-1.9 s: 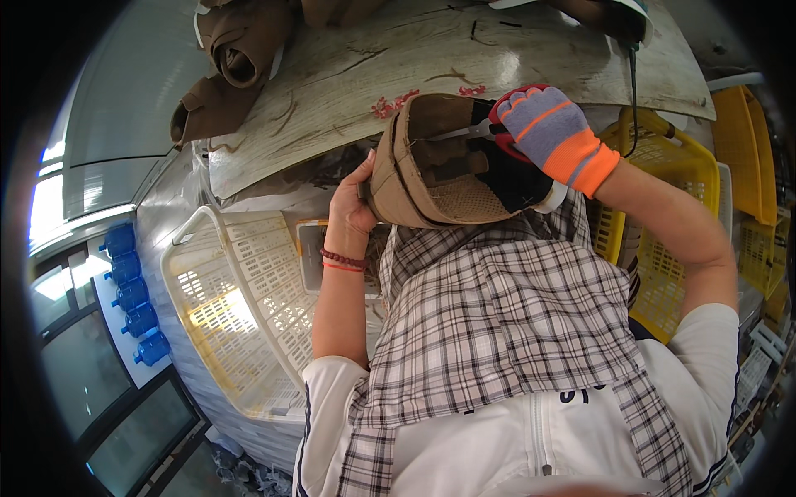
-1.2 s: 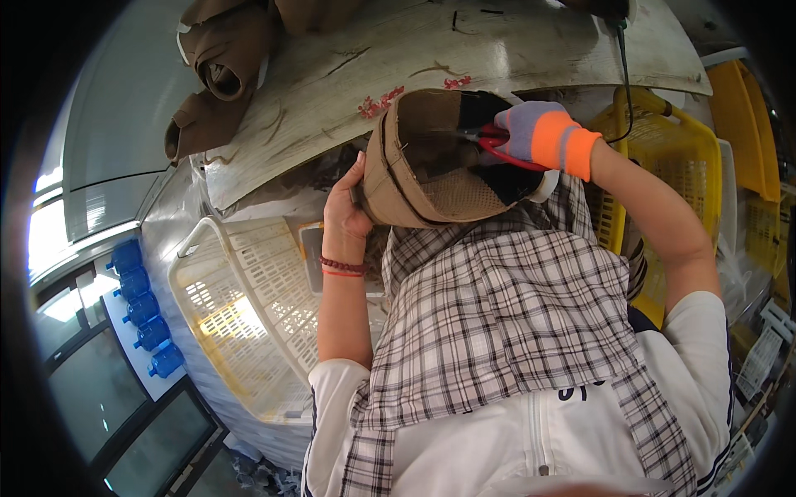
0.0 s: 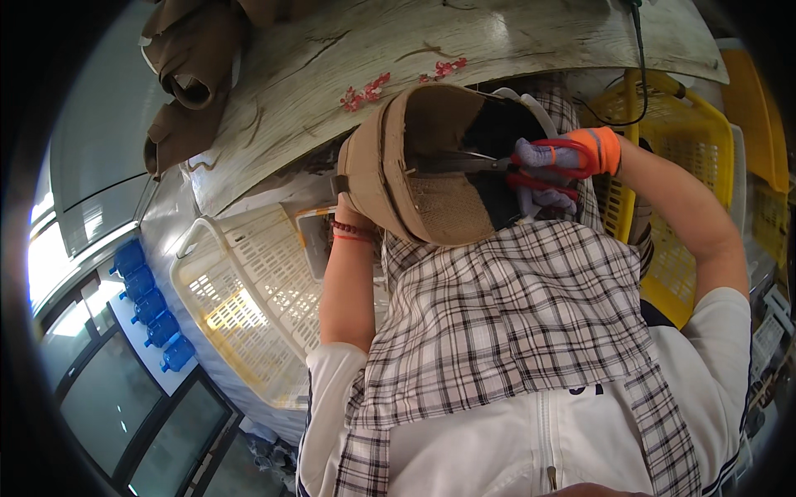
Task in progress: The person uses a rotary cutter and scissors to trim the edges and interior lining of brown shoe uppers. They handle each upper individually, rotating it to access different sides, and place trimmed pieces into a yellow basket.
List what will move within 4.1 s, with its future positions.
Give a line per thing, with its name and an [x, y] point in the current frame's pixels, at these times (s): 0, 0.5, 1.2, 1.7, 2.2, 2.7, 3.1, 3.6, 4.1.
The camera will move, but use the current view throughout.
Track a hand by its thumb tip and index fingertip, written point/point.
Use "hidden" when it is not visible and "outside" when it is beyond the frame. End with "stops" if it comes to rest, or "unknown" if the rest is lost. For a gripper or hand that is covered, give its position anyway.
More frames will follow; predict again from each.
red-handled scissors: [507, 163] [503, 150] [499, 155] [479, 142] [478, 157] [514, 164] [504, 172] [463, 178] [471, 176]
brown shoe upper with pull tab: [373, 174] [374, 172] [367, 171] [360, 160] [360, 158] [359, 169] [356, 175] [352, 179] [352, 183]
brown shoe upper: [460, 164] [459, 166] [456, 170] [445, 170] [445, 168] [449, 161] [443, 166] [433, 171] [433, 176]
left hand: [363, 147]/[375, 124] [374, 154]/[377, 127] [370, 141]/[375, 130] [375, 141]/[377, 129] [381, 148]/[383, 132] [381, 145]/[377, 123] [366, 171]/[366, 148] [368, 202]/[360, 192] [369, 203]/[360, 193]
right hand: [520, 140]/[537, 212] [507, 139]/[536, 192] [494, 160]/[533, 197] [466, 153]/[513, 188] [461, 177]/[511, 186] [532, 145]/[540, 204] [519, 193]/[536, 176] [485, 192]/[494, 166] [494, 196]/[501, 166]

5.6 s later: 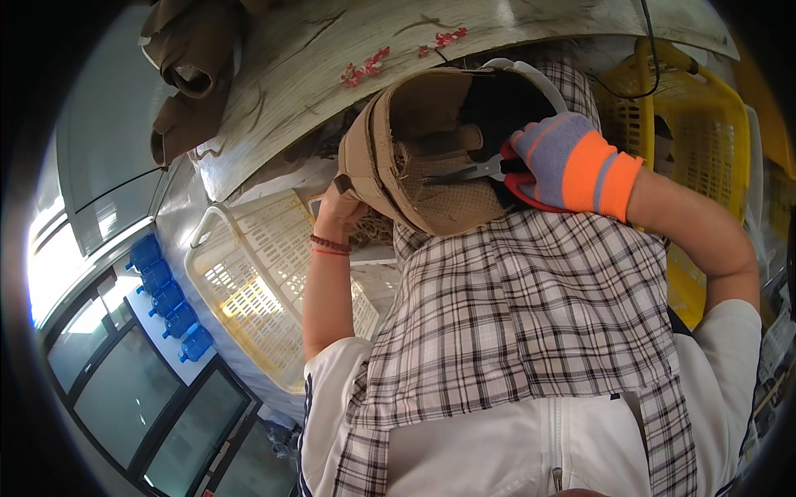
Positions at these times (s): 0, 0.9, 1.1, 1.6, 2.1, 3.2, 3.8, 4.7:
red-handled scissors: [498, 168] [514, 148] [506, 156] [496, 163] [484, 165] [413, 154] [532, 106] [514, 75]
brown shoe upper with pull tab: [366, 166] [366, 159] [364, 161] [375, 177] [362, 183] [375, 154] [314, 204] [409, 112]
brown shoe upper: [454, 149] [454, 146] [450, 152] [456, 160] [445, 171] [472, 119] [464, 101] hidden
left hand: [381, 182]/[373, 172] [376, 177]/[383, 169] [370, 178]/[384, 169] [383, 193]/[395, 180] [370, 197]/[381, 176] [366, 162]/[371, 135] [289, 252]/[278, 243] [311, 123]/[334, 88]
right hand: [521, 180]/[526, 148] [523, 179]/[542, 141] [516, 183]/[532, 143] [511, 205]/[526, 154] [499, 213]/[517, 158] [412, 200]/[430, 160] [483, 138]/[494, 97] [541, 90]/[531, 58]

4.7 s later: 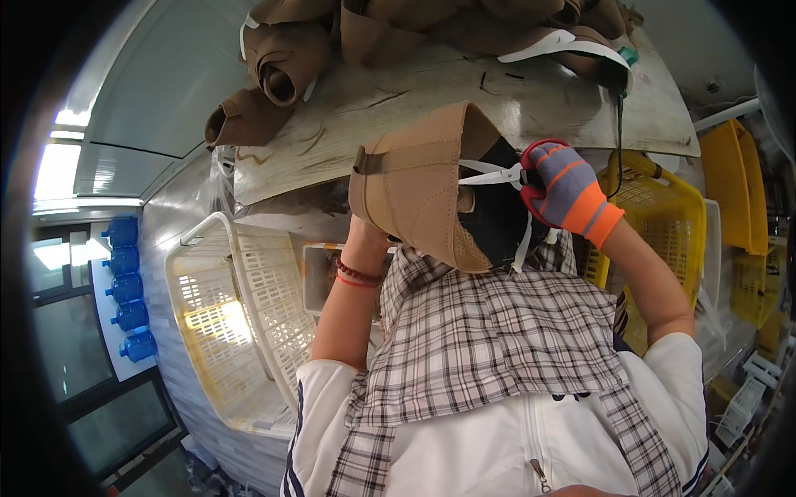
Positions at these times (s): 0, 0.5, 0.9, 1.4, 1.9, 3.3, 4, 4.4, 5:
red-handled scissors: [516, 175] [512, 169] [537, 157] [525, 160] [523, 165] [471, 141] [471, 137] [482, 182] [475, 207]
brown shoe upper with pull tab: [438, 186] [434, 183] [434, 180] [435, 171] [434, 163] [432, 161] [439, 164] [436, 187] [431, 214]
left hand: [365, 170]/[390, 150] [389, 163]/[400, 153] [387, 166]/[396, 155] [388, 168]/[392, 155] [388, 167]/[390, 154] [369, 153]/[397, 139] [368, 155]/[398, 138] [368, 183]/[386, 171] [386, 250]/[401, 235]
right hand: [532, 188]/[531, 164] [527, 185]/[532, 159] [545, 176]/[549, 156] [536, 178]/[541, 157] [535, 178]/[542, 161] [491, 156]/[495, 130] [500, 145]/[497, 123] [501, 192]/[506, 166] [503, 217]/[502, 184]

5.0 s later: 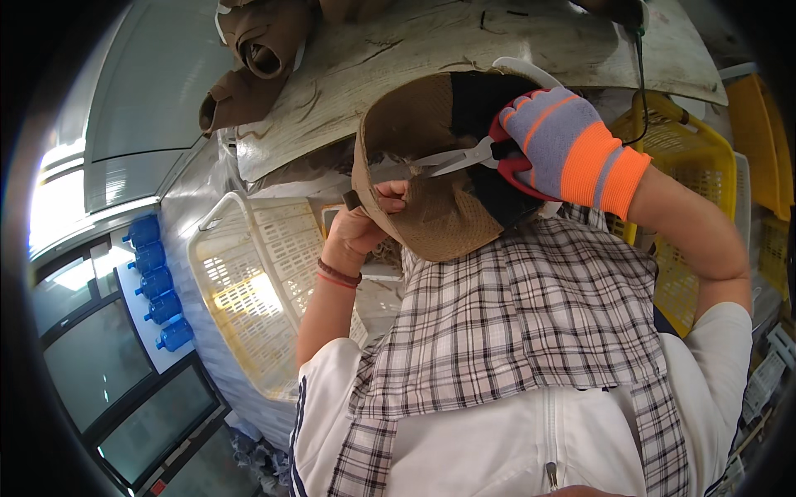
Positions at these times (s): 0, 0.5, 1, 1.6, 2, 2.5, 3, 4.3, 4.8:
red-handled scissors: [488, 152] [473, 154] [474, 153] [471, 152] [511, 140] [508, 162] [504, 145] [500, 142] [479, 123]
brown shoe upper with pull tab: [442, 162] [439, 159] [443, 159] [443, 155] [447, 153] [445, 155] [446, 150] [448, 145] [444, 152]
left hand: [396, 204]/[411, 187] [396, 202]/[404, 181] [399, 201]/[405, 181] [395, 196]/[400, 177] [397, 196]/[409, 177] [388, 192]/[400, 175] [395, 187]/[405, 173] [386, 146]/[388, 144] [361, 137]/[372, 125]
right hand: [519, 161]/[515, 124] [508, 159]/[499, 128] [510, 158]/[501, 129] [508, 156]/[505, 127] [531, 154]/[533, 117] [534, 173]/[537, 137] [525, 171]/[535, 126] [508, 155]/[548, 161] [470, 146]/[536, 156]

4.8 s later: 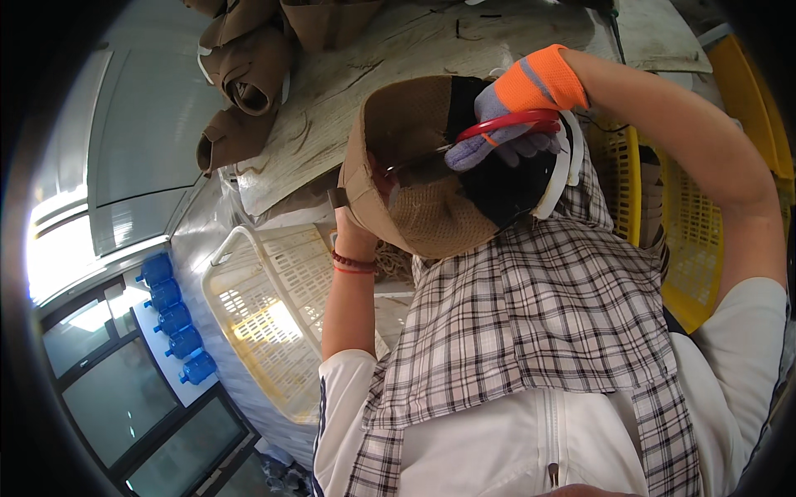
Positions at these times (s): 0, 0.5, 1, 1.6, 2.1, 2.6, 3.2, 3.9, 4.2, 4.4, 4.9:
red-handled scissors: [463, 137] [456, 141] [534, 120] [553, 130] [528, 167] [642, 145] [689, 147] [528, 131] [523, 169] [568, 137] [594, 134]
brown shoe upper with pull tab: [438, 166] [439, 168] [432, 158] [529, 105] [525, 162] [601, 139] [641, 134] [529, 149] [535, 159] [521, 160] [521, 155]
brown shoe upper: hidden hidden [535, 212] [535, 212] [455, 184] [330, 135] [394, 138] [465, 161] [482, 173] [468, 178] [469, 175]
left hand: [356, 163]/[364, 150] [370, 172]/[374, 156] [345, 162]/[349, 148] [426, 85]/[438, 56] [412, 167]/[436, 156] [327, 212]/[318, 198] [291, 150]/[302, 145] [405, 154]/[429, 145] [439, 158]/[444, 167] [308, 150]/[291, 148] [236, 172]/[220, 167]
right hand: [457, 162]/[524, 160] [462, 164]/[512, 156] [531, 158]/[540, 148] [507, 167]/[527, 123] [503, 193]/[514, 166] [596, 155]/[607, 126] [647, 155]/[653, 126] [497, 167]/[490, 141] [507, 165]/[494, 156] [559, 137]/[536, 145] [594, 135]/[564, 136]

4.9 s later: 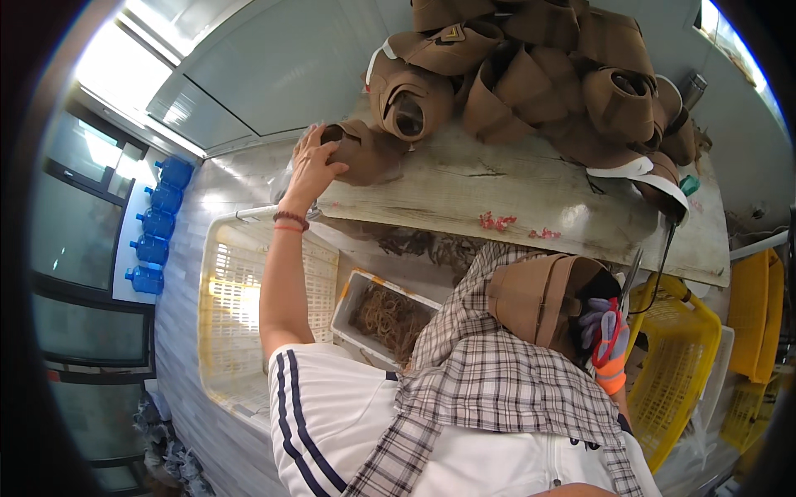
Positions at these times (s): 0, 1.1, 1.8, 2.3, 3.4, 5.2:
red-handled scissors: [617, 311] [610, 233] [555, 230] [559, 227] [563, 239] [564, 301]
brown shoe upper with pull tab: [566, 304] [587, 333] stops
brown shoe upper: [520, 298] [557, 339] stops
brown shoe upper: [361, 152] [528, 256] [529, 269] [529, 265] [530, 261] [521, 284]
left hand: [343, 167]/[334, 152] [444, 221]/[462, 229] [460, 228]/[468, 239] [458, 223]/[468, 233] [456, 221]/[472, 229] [466, 284]/[475, 288]
right hand: [617, 311]/[595, 303] [626, 248]/[632, 218] [582, 241]/[578, 211] [581, 233]/[584, 214] [577, 248]/[583, 230] [594, 309]/[594, 280]

